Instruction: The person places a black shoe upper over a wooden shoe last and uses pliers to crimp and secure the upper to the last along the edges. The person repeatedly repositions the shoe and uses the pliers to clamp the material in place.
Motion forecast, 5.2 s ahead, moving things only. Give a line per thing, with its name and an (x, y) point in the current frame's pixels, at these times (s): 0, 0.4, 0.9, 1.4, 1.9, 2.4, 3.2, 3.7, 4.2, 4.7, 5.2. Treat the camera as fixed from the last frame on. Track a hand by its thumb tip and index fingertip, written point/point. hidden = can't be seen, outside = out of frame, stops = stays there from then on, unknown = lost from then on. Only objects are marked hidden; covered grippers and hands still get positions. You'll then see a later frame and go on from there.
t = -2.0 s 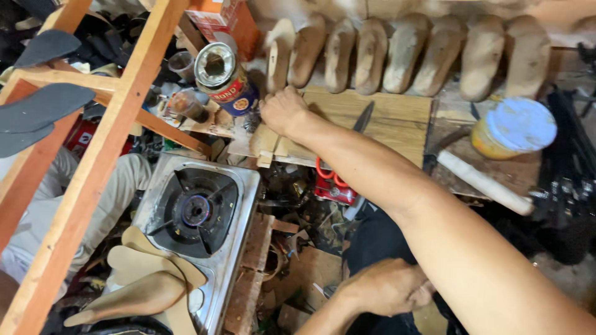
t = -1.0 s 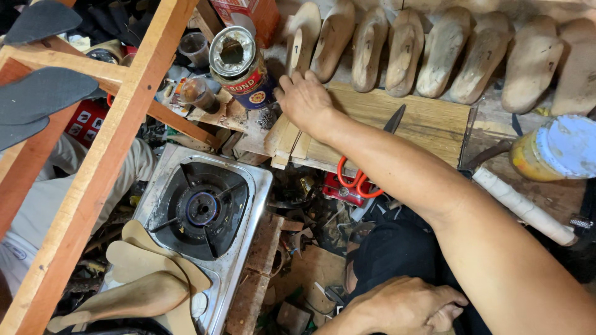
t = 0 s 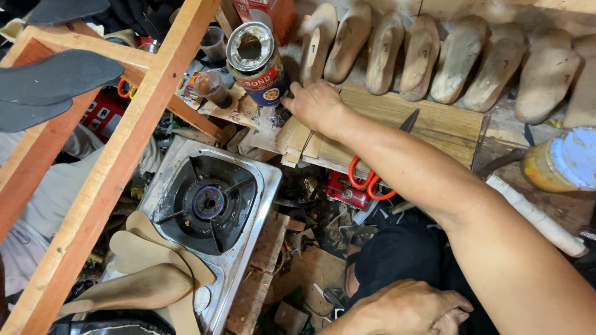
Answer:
black shoe upper on wooden last: hidden hidden hidden outside (454, 333) (443, 307) (444, 318) (450, 320) (450, 321) (443, 324) (454, 326)
white-handled pliers: hidden hidden hidden (409, 123) (455, 129) stops
hammer with white-wrapped handle: (525, 207) (525, 207) (525, 207) (506, 189) (488, 173) (564, 228) (522, 327) outside outside (514, 317) (537, 275)
round magnet covered in tacks: (278, 116) (278, 116) (267, 112) (396, 115) (426, 115) stops
left hand: (450, 324)/(465, 308) (453, 321)/(466, 309) (445, 323)/(453, 321) (461, 317)/(473, 304) (464, 279)/(443, 261) (481, 250)/(476, 253) (473, 253)/(474, 260) (455, 234)/(485, 263) (454, 233)/(485, 259) (444, 230)/(476, 247) (454, 236)/(490, 256)
right hand: (297, 107)/(283, 103) (299, 113)/(304, 120) (280, 112)/(281, 115) (394, 135)/(405, 116) (461, 167)/(475, 148) (527, 224)/(535, 191) outside/(513, 326) outside outside outside/(509, 307) (525, 293)/(537, 271)

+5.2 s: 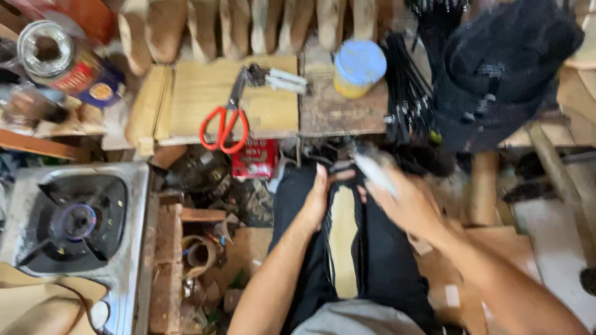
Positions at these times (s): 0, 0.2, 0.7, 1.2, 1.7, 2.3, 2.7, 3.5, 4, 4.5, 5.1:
black shoe upper on wooden last: (345, 239) (344, 239) (332, 232) (337, 195) (366, 199) (364, 244) (369, 246) (380, 249) (371, 245) (359, 244) (352, 236)
hammer with white-wrapped handle: (372, 171) (340, 125) (345, 126) stops
left hand: (319, 167)/(356, 174) (319, 167)/(350, 169) (310, 171)/(335, 183) (273, 147)/(299, 128) (293, 211)/(304, 192) (366, 234)/(356, 183) (371, 235)/(361, 187) (386, 235)/(377, 186) (377, 230)/(371, 183) (361, 233)/(364, 190) (355, 219)/(348, 182)
right hand: (375, 189)/(379, 169) (352, 146)/(346, 116) (362, 190)/(363, 171) (389, 210)/(361, 206) (393, 192)/(421, 146) (364, 218)/(362, 184) (378, 221)/(367, 195) (393, 206)/(395, 199) (384, 211)/(378, 194) (368, 225)/(366, 198) (357, 170)/(353, 155)

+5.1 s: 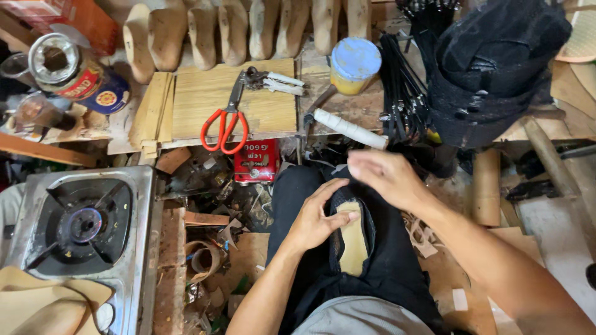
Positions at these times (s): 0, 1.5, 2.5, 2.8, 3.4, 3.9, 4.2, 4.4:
black shoe upper on wooden last: (352, 234) (342, 224) (343, 225) (351, 234) (371, 242) (363, 241) (339, 233) (336, 235)
white-handled pliers: (277, 82) (273, 81) (385, 182) (378, 223) (408, 233) (385, 226) (396, 227) (388, 234)
left hand: (355, 218)/(347, 182) (276, 82)/(252, 30) (342, 199)/(330, 168) (354, 214)/(347, 182) (374, 227)/(369, 191) (361, 220)/(357, 187) (338, 212)/(330, 182) (331, 214)/(324, 185)
right hand: (355, 170)/(351, 156) (277, 76)/(263, 53) (382, 192)/(391, 171) (392, 237)/(375, 224) (416, 236)/(401, 235) (382, 234)/(380, 238) (389, 237)/(387, 222) (374, 246)/(376, 224)

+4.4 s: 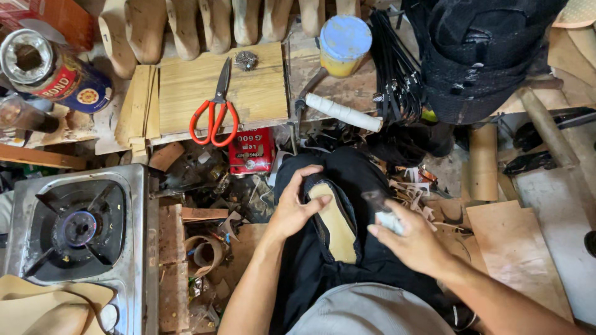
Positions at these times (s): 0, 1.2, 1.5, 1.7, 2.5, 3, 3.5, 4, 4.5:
black shoe upper on wooden last: (333, 221) (370, 221) (334, 204) (329, 236) (313, 194) (334, 184) (342, 176) stops
white-handled pliers: (386, 216) hidden hidden (375, 257) (375, 257) (387, 254) (353, 218) (348, 215) (348, 211)
left hand: (327, 200)/(319, 171) (405, 301)/(423, 310) (371, 275)/(393, 283) (340, 257)/(346, 245) (290, 189)/(260, 167) (307, 201)/(298, 182) (320, 202)/(321, 181) (320, 207)/(323, 187) (331, 189)/(330, 165)
right hand: (372, 229)/(373, 207) (395, 214)/(374, 209) (376, 206)/(358, 206) (366, 186)/(351, 183) (376, 234)/(375, 228) (405, 264)/(377, 244) (349, 229)/(341, 217) (347, 224)/(345, 198) (345, 223)/(345, 210)

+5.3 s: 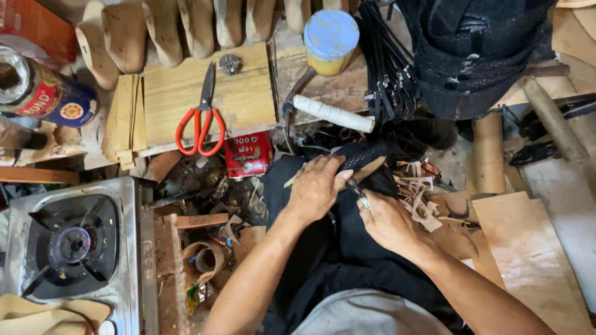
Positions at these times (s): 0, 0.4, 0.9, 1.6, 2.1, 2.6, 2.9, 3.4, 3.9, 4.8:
black shoe upper on wooden last: (343, 168) (348, 172) (341, 171) (338, 172) (339, 172) (355, 146) (318, 184) (332, 180) stops
white-handled pliers: (360, 195) (366, 188) (363, 180) (360, 184) (366, 175) (403, 201) (361, 217) (342, 212) (350, 212) (366, 207)
left hand: (346, 172)/(341, 158) (339, 179)/(338, 150) (315, 193)/(316, 162) (305, 190)/(307, 166) (304, 192)/(306, 167) (355, 149)/(342, 123) (290, 208)/(281, 179) (320, 199)/(315, 176) (317, 203)/(319, 180) (334, 195)/(335, 171)
right hand: (364, 204)/(365, 201) (363, 196)/(370, 190) (358, 185)/(367, 189) (355, 192)/(359, 192) (361, 183)/(367, 184) (398, 201)/(385, 202) (360, 222)/(350, 218) (345, 218)/(337, 201) (352, 220)/(350, 201) (364, 215)/(364, 192)

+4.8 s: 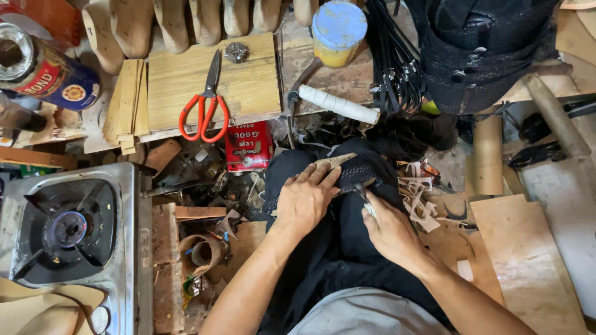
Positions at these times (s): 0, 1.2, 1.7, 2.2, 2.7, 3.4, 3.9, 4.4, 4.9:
black shoe upper on wooden last: (333, 179) (324, 179) (330, 178) (333, 172) (332, 172) (331, 172) (351, 230) (356, 236) (341, 229)
white-handled pliers: (367, 203) (331, 230) (338, 217) (333, 209) (351, 203) (390, 213) (378, 204) (375, 188) (363, 170)
left hand: (336, 191)/(337, 167) (293, 203)/(293, 181) (304, 210)/(303, 186) (318, 192)/(316, 171) (308, 192)/(312, 168) (368, 163)/(370, 138) (353, 197)/(345, 165) (362, 202)/(358, 169) (334, 192)/(327, 168)
right hand: (365, 212)/(365, 189) (332, 236)/(320, 233) (336, 229)/(328, 212) (336, 217)/(339, 216) (346, 207)/(348, 209) (384, 211)/(382, 221) (404, 223)/(382, 190) (408, 202)/(389, 172) (382, 182)/(358, 154)

